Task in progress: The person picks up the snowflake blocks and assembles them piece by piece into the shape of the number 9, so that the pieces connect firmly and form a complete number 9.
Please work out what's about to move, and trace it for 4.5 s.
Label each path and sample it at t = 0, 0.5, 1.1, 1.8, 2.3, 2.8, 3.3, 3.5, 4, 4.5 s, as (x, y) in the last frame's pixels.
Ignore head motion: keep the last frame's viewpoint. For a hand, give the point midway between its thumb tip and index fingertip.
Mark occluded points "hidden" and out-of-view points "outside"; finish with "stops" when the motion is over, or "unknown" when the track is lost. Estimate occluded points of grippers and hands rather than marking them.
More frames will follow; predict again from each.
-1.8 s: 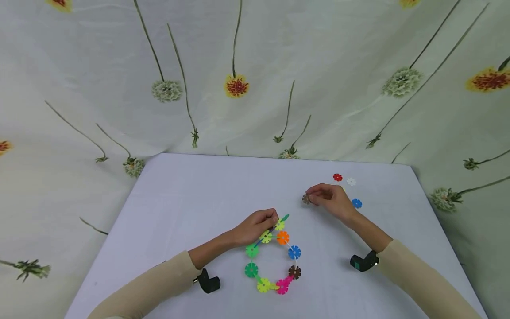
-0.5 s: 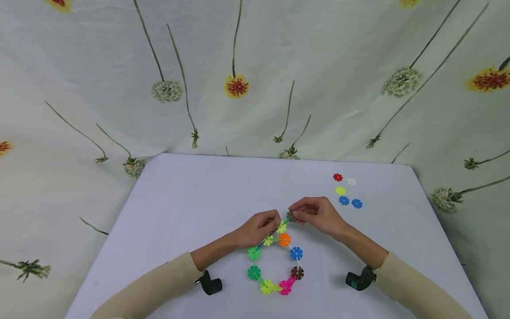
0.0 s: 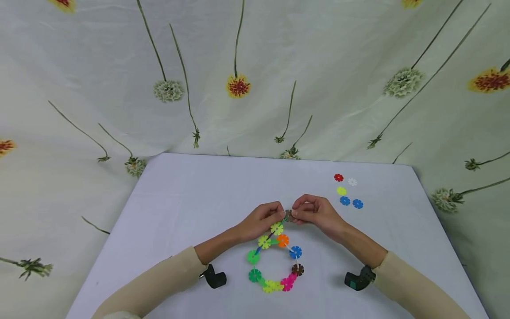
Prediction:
blue snowflake block: (345, 200) (345, 200) (344, 200) (340, 200) (316, 204) (297, 214) (297, 214) (296, 215) stops
right hand: (284, 210) (294, 207) (338, 199) (334, 198) (310, 202) (292, 211) (290, 213) (288, 214) (292, 211) (319, 197)

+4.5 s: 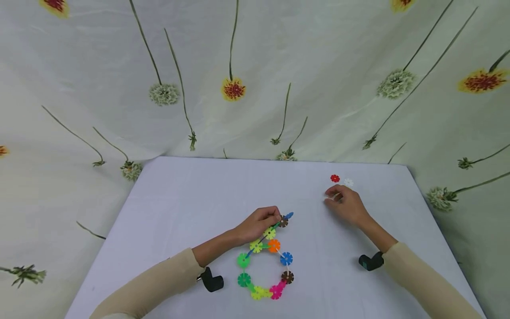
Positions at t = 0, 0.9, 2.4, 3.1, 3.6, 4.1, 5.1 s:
yellow snowflake block: (338, 189) (339, 187) (294, 210) stops
right hand: (315, 198) (329, 187) (285, 207) (283, 209) stops

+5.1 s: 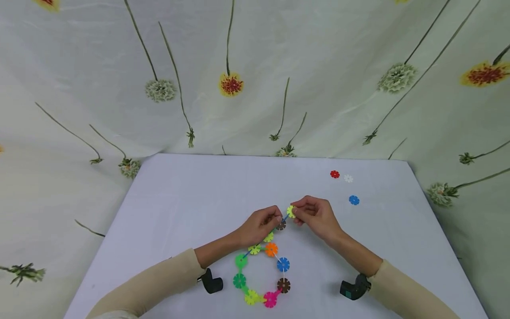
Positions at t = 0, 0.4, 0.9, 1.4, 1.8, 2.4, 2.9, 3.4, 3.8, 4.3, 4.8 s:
yellow snowflake block: (291, 211) (289, 210) (289, 212) (294, 210) (295, 215) (293, 218) (294, 220) (294, 221) (294, 218) (290, 218) (290, 216)
left hand: (272, 221) (271, 220) (268, 218) (266, 220) (248, 238) (244, 247) (243, 245) (242, 244) (243, 245) (246, 247) (248, 244)
right hand: (282, 209) (279, 209) (280, 209) (282, 208) (284, 213) (282, 217) (283, 218) (283, 219) (282, 217) (278, 218) (278, 214)

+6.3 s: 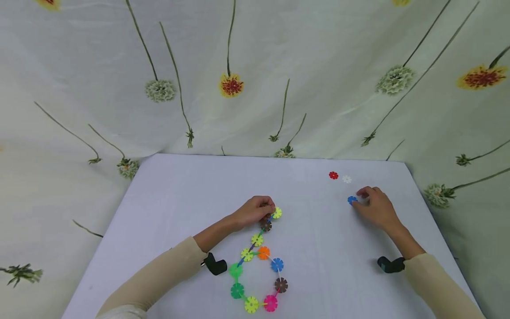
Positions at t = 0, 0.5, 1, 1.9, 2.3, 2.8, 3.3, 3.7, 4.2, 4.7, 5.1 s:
blue snowflake block: (352, 200) (351, 198) (342, 196) (299, 205) (288, 208) (284, 209) stops
right hand: (345, 199) (344, 197) (334, 195) (292, 203) (280, 206) (276, 207) (274, 206) (277, 209) (277, 214) (281, 212) (305, 196)

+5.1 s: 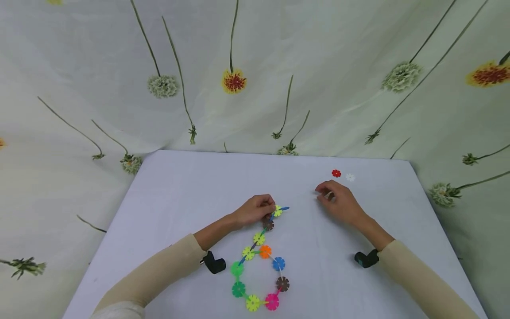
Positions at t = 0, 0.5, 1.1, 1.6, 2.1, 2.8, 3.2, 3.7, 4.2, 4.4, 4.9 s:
red snowflake block: (336, 173) (336, 173) (334, 173) (325, 187) (304, 203) (293, 210) stops
right hand: (307, 194) (329, 172) (324, 173) (315, 185) (295, 200) (283, 207) (282, 207) (283, 206) (313, 192) (327, 185) (343, 179)

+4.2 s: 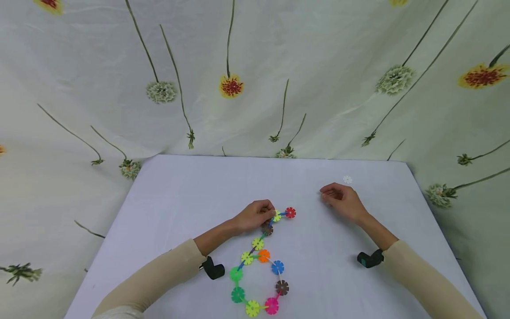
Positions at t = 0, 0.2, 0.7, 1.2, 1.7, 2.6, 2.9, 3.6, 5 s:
white snowflake block: (347, 179) (347, 179) (347, 180) (347, 179) (342, 177) (316, 202) (307, 208) (299, 210) hidden
right hand: (311, 194) (325, 187) (340, 181) (338, 180) (333, 177) (307, 200) (298, 207) (290, 211) (268, 221)

